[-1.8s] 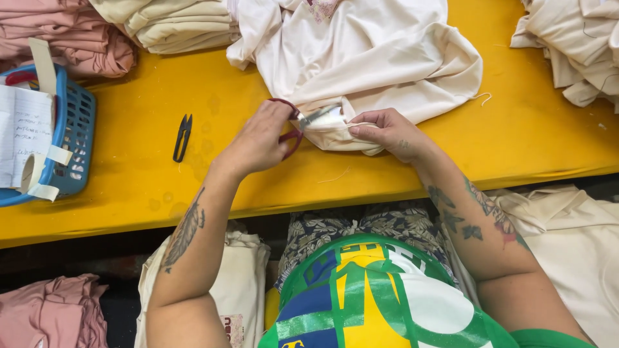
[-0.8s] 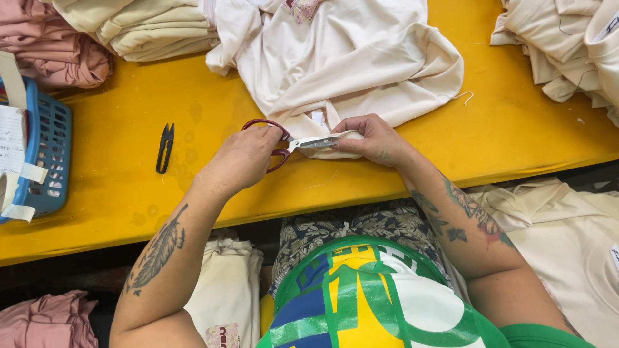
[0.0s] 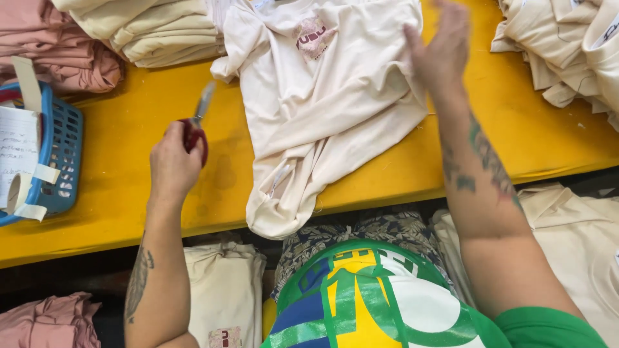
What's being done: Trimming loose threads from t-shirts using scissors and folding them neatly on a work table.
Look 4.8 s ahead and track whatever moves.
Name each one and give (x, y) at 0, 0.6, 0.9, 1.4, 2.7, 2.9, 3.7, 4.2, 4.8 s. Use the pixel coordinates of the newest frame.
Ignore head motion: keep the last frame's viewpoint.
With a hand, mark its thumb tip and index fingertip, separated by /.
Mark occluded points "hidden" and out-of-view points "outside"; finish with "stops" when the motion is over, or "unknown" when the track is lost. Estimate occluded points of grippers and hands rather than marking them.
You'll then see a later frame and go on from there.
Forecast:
red-handled scissors: (196, 122) (244, 106) (236, 107) (229, 107) (229, 107) (229, 107) (229, 107) (225, 109) (211, 106)
cream t-shirt with red logo: (324, 97) (303, 116) (303, 117) (311, 113) (300, 112) (299, 108) (304, 116) (289, 114) (287, 111)
left hand: (203, 144)/(198, 137) (250, 114)/(240, 109) (245, 110)/(232, 96) (305, 63)/(312, 59) (287, 55)/(293, 57) (264, 51)/(276, 51) (282, 77)/(280, 65) (226, 131)/(218, 115) (222, 131)/(215, 124)
right hand: (400, 42)/(426, 14) (344, 91)/(359, 69) (333, 48)/(332, 38) (308, 60)/(323, 54) (303, 85)/(318, 71) (322, 62)/(322, 66) (356, 30)/(340, 22) (313, 64)/(308, 55) (309, 66)/(304, 52)

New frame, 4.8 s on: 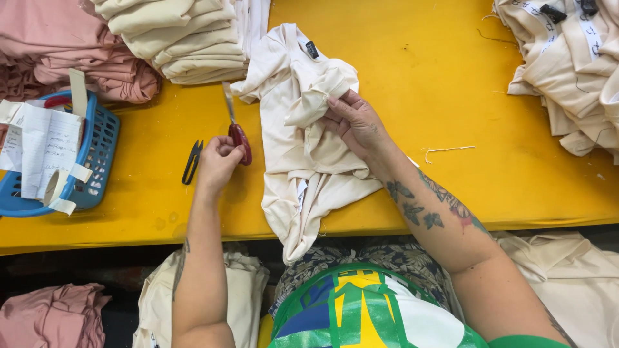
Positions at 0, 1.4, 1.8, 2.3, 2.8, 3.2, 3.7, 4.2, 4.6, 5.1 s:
red-handled scissors: (235, 128) (293, 137) (293, 138) (291, 142) (296, 138) (296, 136) (293, 136) (296, 135) (252, 120) (214, 141)
cream t-shirt with red logo: (305, 140) (314, 143) (313, 143) (314, 143) (314, 143) (314, 143) (314, 142) (314, 143) (319, 139) (342, 122)
left hand: (243, 152)/(237, 144) (280, 162)/(276, 138) (281, 164)/(280, 147) (276, 168)/(274, 140) (282, 166)/(278, 141) (282, 161)/(280, 138) (277, 162)/(276, 140) (274, 164)/(274, 141) (251, 144)/(243, 136) (244, 104)/(234, 92)
right hand: (329, 101)/(326, 87) (319, 114)/(316, 100) (316, 114)/(315, 99) (325, 107)/(323, 93) (327, 105)/(326, 93) (325, 108)/(323, 96) (323, 111)/(322, 97) (319, 114)/(320, 98) (381, 71)/(374, 62) (385, 72)/(386, 61)

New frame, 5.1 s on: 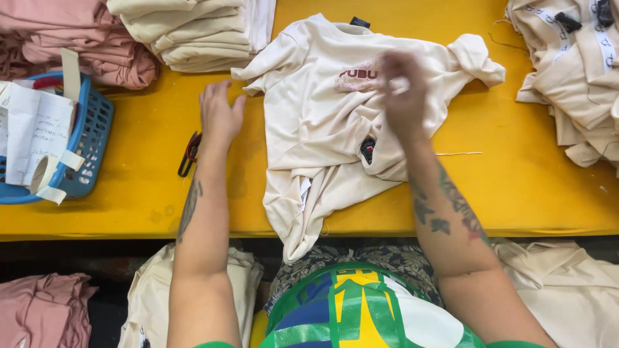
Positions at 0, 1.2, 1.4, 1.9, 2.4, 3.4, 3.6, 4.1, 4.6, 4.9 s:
red-handled scissors: (195, 147) (195, 147) (195, 147) (195, 147) (195, 147) (195, 147) (214, 131) (244, 131) (301, 114) (302, 111)
cream t-shirt with red logo: (340, 121) (348, 134) (350, 133) (353, 128) (349, 130) (349, 131) (345, 132) (346, 128) (349, 132) (350, 132)
left hand: (240, 97)/(230, 85) (282, 74)/(280, 70) (337, 99)/(319, 90) (309, 93)/(308, 84) (291, 107)/(287, 96) (289, 123)/(291, 107) (232, 133)/(229, 122) (251, 154)/(242, 136) (278, 128)/(286, 104) (278, 127)/(283, 105)
right hand: (385, 72)/(387, 61) (341, 93)/(341, 93) (333, 98)/(338, 99) (378, 75)/(374, 81) (369, 79)/(384, 64) (350, 89)/(350, 87) (355, 88)/(353, 89) (335, 100)/(348, 83) (343, 99)/(351, 84) (342, 98)/(352, 83)

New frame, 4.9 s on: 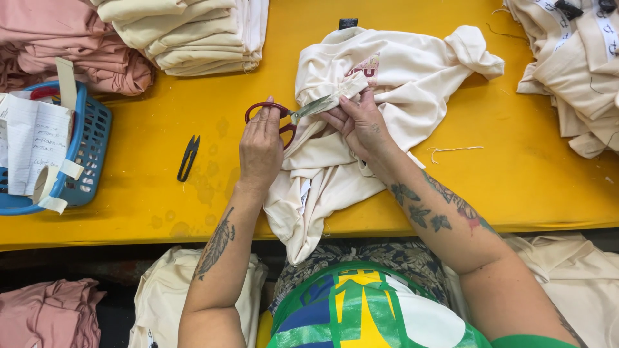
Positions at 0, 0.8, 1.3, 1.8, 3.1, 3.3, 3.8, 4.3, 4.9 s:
left hand: (275, 127)/(280, 105) (270, 126)/(273, 103) (271, 130)/(273, 107) (272, 129)/(273, 106) (274, 135)/(275, 109) (272, 136)/(273, 110) (276, 139)/(274, 115) (277, 146)/(277, 118) (281, 148)/(283, 117)
right hand: (340, 95)/(350, 80) (334, 96)/(338, 81) (327, 101)/(327, 91) (333, 97)/(326, 95) (319, 107)/(319, 101) (320, 105)/(320, 100) (320, 103)/(321, 97) (324, 103)/(327, 93) (320, 104)/(323, 92)

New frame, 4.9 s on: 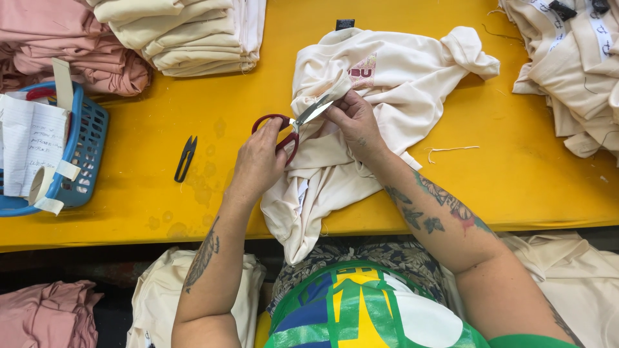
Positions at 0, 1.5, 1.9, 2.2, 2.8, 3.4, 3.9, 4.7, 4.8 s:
red-handled scissors: (294, 124) (293, 125) (241, 116) (227, 125) stops
cream t-shirt with red logo: (345, 130) (346, 129) (347, 129) (343, 134) (333, 135) (345, 134) (340, 133) (337, 140) (337, 140)
left hand: (280, 149)/(282, 118) (281, 151)/(281, 123) (240, 141)/(236, 122) (257, 134)/(242, 108) (331, 82)/(336, 67) (346, 83)/(345, 77) (317, 70)/(311, 71) (311, 85)/(311, 72) (316, 88)/(317, 76)
right hand: (319, 105)/(322, 93) (319, 104)/(322, 94) (304, 140)/(301, 134) (333, 108)/(337, 84) (356, 91)/(375, 84) (363, 74)/(367, 60) (390, 51)/(379, 49) (356, 96)/(369, 54) (346, 100)/(359, 56)

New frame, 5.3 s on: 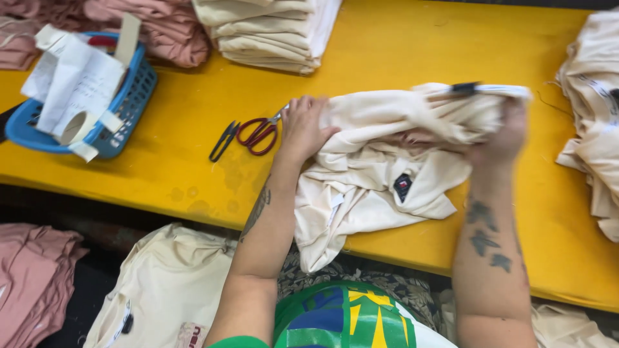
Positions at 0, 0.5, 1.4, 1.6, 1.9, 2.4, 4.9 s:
cream t-shirt with red logo: (377, 164) (381, 157) (393, 146) (397, 146) (401, 146) (401, 145) (375, 154)
left hand: (335, 125)/(328, 114) (336, 112)/(336, 108) (394, 118)/(394, 111) (397, 117)/(396, 112) (399, 117)/(399, 112) (398, 117)/(397, 111) (342, 66)/(348, 63)
right hand: (516, 92)/(503, 90) (422, 113)/(429, 97) (408, 79)/(413, 75) (412, 79)/(416, 76) (417, 79)/(420, 76) (418, 78)/(421, 74) unknown

